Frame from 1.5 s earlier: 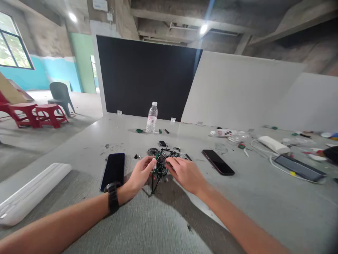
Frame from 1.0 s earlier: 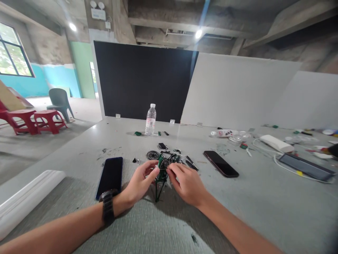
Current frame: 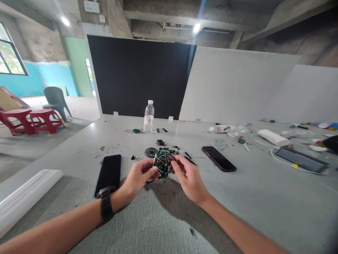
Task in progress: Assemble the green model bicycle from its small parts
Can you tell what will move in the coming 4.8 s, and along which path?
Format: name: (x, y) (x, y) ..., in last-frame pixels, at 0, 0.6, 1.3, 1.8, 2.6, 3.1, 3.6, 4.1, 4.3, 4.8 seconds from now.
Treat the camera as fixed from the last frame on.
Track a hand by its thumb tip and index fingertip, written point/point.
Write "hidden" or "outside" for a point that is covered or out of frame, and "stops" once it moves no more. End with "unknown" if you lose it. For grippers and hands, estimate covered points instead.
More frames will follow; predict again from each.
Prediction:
green model bicycle: (163, 165) (165, 160) (165, 160) (164, 160) (163, 159) (162, 162) (156, 160) stops
left hand: (160, 167)/(161, 166) (155, 164)/(155, 174) (155, 162)/(155, 172) (155, 163)/(155, 172) (156, 163)/(156, 173) (163, 169)/(160, 172) (157, 163)/(153, 169) stops
right hand: (172, 162)/(168, 160) (173, 164)/(175, 154) (181, 157)/(179, 166) (176, 160)/(178, 170) (176, 159)/(178, 171) (166, 168)/(169, 178) (179, 155)/(178, 160) (178, 147)/(172, 144) (178, 148)/(172, 145) (179, 170)/(180, 171)

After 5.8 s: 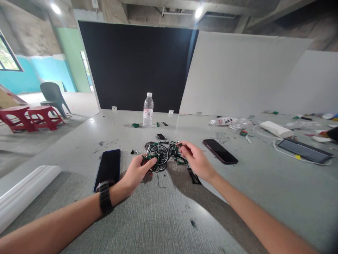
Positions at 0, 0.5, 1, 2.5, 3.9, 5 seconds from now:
green model bicycle: (157, 156) (157, 156) (158, 157) (158, 160) (157, 161) (158, 163)
thin silver wire strut: (178, 145) (176, 150) (174, 151) (173, 151) (167, 157) (167, 160)
left hand: (157, 158)/(154, 163) (158, 158)/(156, 163) (158, 159)/(157, 162) (164, 168)/(163, 159) stops
right hand: (181, 147)/(176, 146) (179, 149)/(179, 149) (177, 152)/(173, 150) (177, 151)/(172, 148) (176, 159)/(170, 158) (177, 163)/(170, 163)

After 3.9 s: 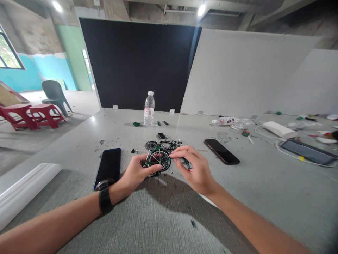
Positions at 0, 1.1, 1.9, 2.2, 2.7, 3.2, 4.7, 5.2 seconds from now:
thin silver wire strut: (168, 157) (167, 160) (167, 162) (164, 163) (164, 164) (164, 165) hidden hidden
left hand: (163, 165)/(162, 161) (163, 168)/(163, 161) (164, 167)/(162, 168) (165, 168)/(162, 169) (165, 169)/(162, 169) (165, 168)/(161, 169) (164, 167)/(163, 162) (164, 168)/(163, 164)
right hand: (177, 159)/(171, 158) (178, 162)/(171, 162) (177, 163)/(171, 163) (171, 166)/(167, 163) (171, 165)/(166, 163) (170, 166)/(166, 165) (190, 144)/(187, 141) (195, 149)/(191, 147)

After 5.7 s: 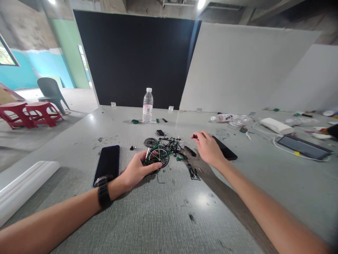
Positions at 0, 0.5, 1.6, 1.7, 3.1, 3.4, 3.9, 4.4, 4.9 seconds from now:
small black screwdriver: (194, 137) (177, 153) (175, 157) (176, 157) hidden hidden hidden hidden hidden
left hand: (163, 164)/(162, 159) (163, 163)/(161, 158) (162, 162)/(160, 158) (162, 162)/(160, 158) (159, 158)/(158, 155) stops
right hand: (196, 139)/(191, 138) (180, 153)/(174, 154) (175, 155)/(173, 158) (174, 157)/(173, 160) (163, 172)/(156, 173) (163, 172)/(155, 173) (164, 172)/(155, 173) (165, 170)/(158, 170) (167, 165)/(163, 165)

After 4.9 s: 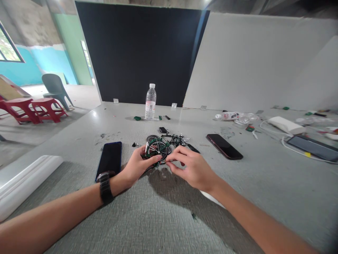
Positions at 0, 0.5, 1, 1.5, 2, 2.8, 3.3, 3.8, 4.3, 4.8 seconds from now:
green model bicycle: (156, 151) (157, 153) (158, 154) (159, 156) (160, 158) (160, 158) (159, 157) (158, 157) (158, 159) (161, 164)
small black screwdriver: hidden (174, 156) (175, 155) (175, 156) (175, 156) (175, 156) (175, 156) (175, 153) (175, 155) (181, 151)
left hand: (163, 156)/(160, 152) (161, 157)/(160, 148) (162, 159)/(160, 149) (162, 163)/(162, 147) (164, 169)/(163, 145) (167, 170)/(168, 148) (166, 166)/(168, 155) (165, 166)/(167, 155) (164, 165)/(166, 156) (169, 167)/(165, 169)
right hand: (170, 162)/(166, 163) (171, 157)/(168, 155) (173, 155)/(170, 155) (172, 156)/(170, 155) (173, 156)/(169, 155) (172, 156)/(168, 155) (174, 157)/(166, 154) (172, 155)/(168, 149) (174, 156)/(169, 154) (176, 153)/(176, 146)

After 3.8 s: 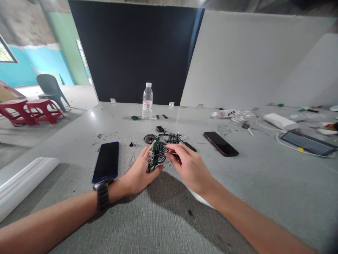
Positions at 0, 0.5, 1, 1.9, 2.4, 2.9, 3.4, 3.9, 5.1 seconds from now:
green model bicycle: (155, 156) (155, 158) (157, 163) (159, 168) (159, 167) (159, 168) (158, 168) (159, 168) (155, 157)
left hand: (162, 164)/(163, 153) (161, 163)/(163, 155) (165, 165)/(162, 168) (167, 171)/(169, 170) (166, 170)/(168, 170) (166, 170)/(169, 171) (166, 170)/(169, 171) (167, 171)/(169, 172) (161, 160)/(162, 163)
right hand: (169, 153)/(164, 147) (170, 154)/(165, 153) (172, 151)/(172, 144) (171, 153)/(171, 145) (176, 152)/(170, 144) (176, 152)/(168, 144) (176, 152)/(169, 145) (170, 154)/(175, 153) (175, 152)/(172, 151)

